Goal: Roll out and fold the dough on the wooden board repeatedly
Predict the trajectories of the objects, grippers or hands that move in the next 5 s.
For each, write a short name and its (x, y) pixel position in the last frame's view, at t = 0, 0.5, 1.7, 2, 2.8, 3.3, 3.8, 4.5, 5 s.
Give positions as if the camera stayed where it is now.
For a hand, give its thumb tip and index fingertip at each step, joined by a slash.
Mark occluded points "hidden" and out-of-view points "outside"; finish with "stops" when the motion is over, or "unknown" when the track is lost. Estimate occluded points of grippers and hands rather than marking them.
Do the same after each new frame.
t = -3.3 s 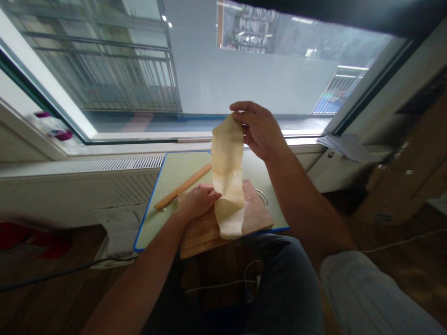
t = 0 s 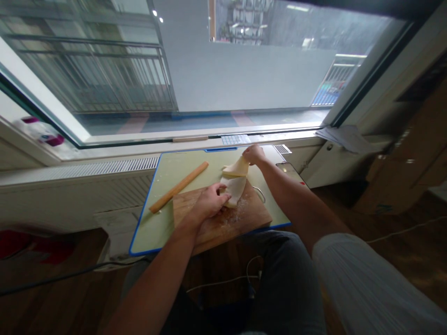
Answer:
pale dough sheet: (235, 181) (235, 184) (235, 181) (233, 185) (233, 183) (233, 186) (232, 189) stops
wooden rolling pin: (180, 187) (180, 187) (180, 187) (180, 187) (180, 187) (180, 187) (180, 185) (227, 179) (228, 179)
left hand: (230, 195)/(228, 187) (229, 196)/(228, 191) (227, 199)/(225, 191) (231, 212)/(229, 197) (230, 209)/(232, 209) (186, 192)/(179, 183) (168, 197)/(165, 191) (211, 183)/(214, 178) (216, 169)/(212, 173)
right hand: (242, 159)/(242, 156) (242, 161)/(244, 161) (237, 153)/(238, 147) (237, 163)/(234, 159) (231, 198)/(224, 190) (222, 206)/(221, 192) (233, 194)/(231, 191) (251, 177)/(248, 174) (251, 173)/(248, 173)

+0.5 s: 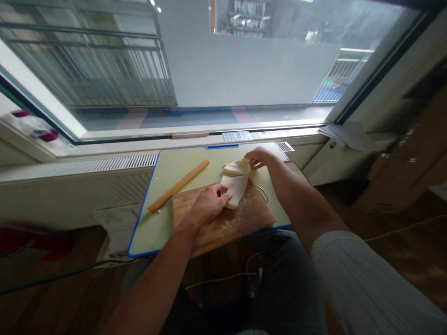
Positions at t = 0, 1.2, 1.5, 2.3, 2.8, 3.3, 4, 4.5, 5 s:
wooden rolling pin: (179, 186) (179, 186) (179, 186) (179, 186) (180, 185) (180, 184) (229, 178) stops
left hand: (231, 195)/(230, 190) (229, 198)/(226, 190) (233, 211)/(231, 196) (232, 209)/(234, 209) (186, 191)/(179, 181) (167, 196)/(164, 189) (212, 181)/(215, 177) (217, 166)/(213, 171) (217, 168)/(213, 167)
right hand: (243, 159)/(246, 159) (238, 150)/(240, 144) (239, 160)/(236, 156) (232, 197)/(225, 189) (224, 206)/(222, 191) (235, 193)/(232, 190) (254, 175)/(250, 173) (253, 171)/(250, 171) (250, 171)/(253, 164)

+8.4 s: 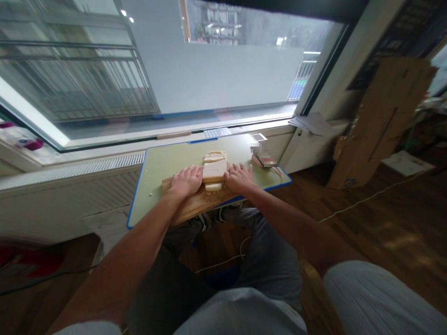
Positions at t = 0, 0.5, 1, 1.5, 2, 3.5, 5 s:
left hand: (200, 172)/(199, 167) (203, 162)/(199, 156) (203, 167)/(199, 162) (203, 167)/(201, 163) (199, 155)/(198, 153) (199, 157)/(198, 156) (202, 173)/(200, 168)
right hand: (226, 172)/(227, 168) (222, 164)/(228, 158) (224, 168)/(228, 163) (223, 168)/(227, 165) (221, 154)/(228, 153) (220, 155)/(228, 154) (225, 173)/(230, 170)

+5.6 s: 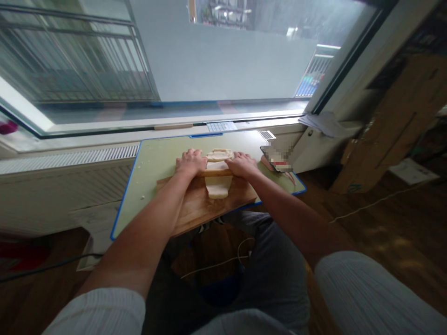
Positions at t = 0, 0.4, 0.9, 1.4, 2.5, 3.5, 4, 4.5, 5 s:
wooden rolling pin: (217, 173) (217, 175) (217, 184) (216, 174) (216, 176) (215, 171) (215, 169) (216, 175) (216, 174)
left hand: (206, 157)/(202, 153) (207, 160)/(203, 155) (205, 173)/(203, 169) (206, 157)/(203, 154) (205, 163)/(202, 159) (203, 154)/(200, 153) (202, 149)/(199, 150) (205, 163)/(203, 160) (205, 162)/(202, 159)
right hand: (227, 159)/(232, 155) (227, 163)/(232, 156) (229, 176)/(234, 167) (223, 159)/(231, 156) (229, 166)/(233, 164) (222, 157)/(231, 154) (222, 152)/(233, 151) (226, 164)/(233, 162) (224, 163)/(231, 161)

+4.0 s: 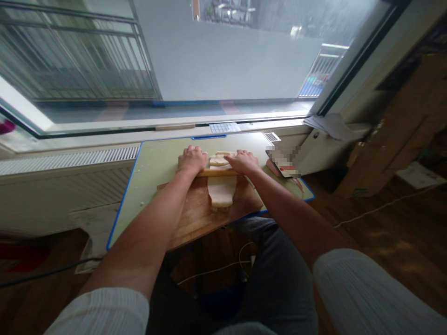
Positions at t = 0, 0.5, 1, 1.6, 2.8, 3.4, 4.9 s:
left hand: (205, 152)/(202, 153) (208, 167)/(206, 163) (208, 165)/(205, 162) (204, 150)/(203, 150) (208, 165)/(205, 162) (203, 151)/(202, 150) (210, 169)/(208, 164)
right hand: (226, 155)/(237, 154) (230, 169)/(237, 166) (228, 167)/(235, 164) (224, 152)/(236, 150) (231, 166)/(234, 164) (227, 151)/(235, 149) (231, 169)/(236, 169)

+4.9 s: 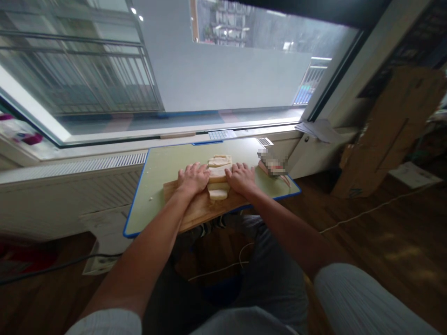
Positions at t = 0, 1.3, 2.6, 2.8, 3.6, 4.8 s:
wooden rolling pin: (217, 180) (216, 179) (216, 189) stops
left hand: (209, 170)/(207, 166) (205, 166)/(199, 157) (206, 174)/(200, 169) stops
right hand: (226, 169)/(231, 170) (225, 167)/(230, 161) (231, 180)/(232, 172) stops

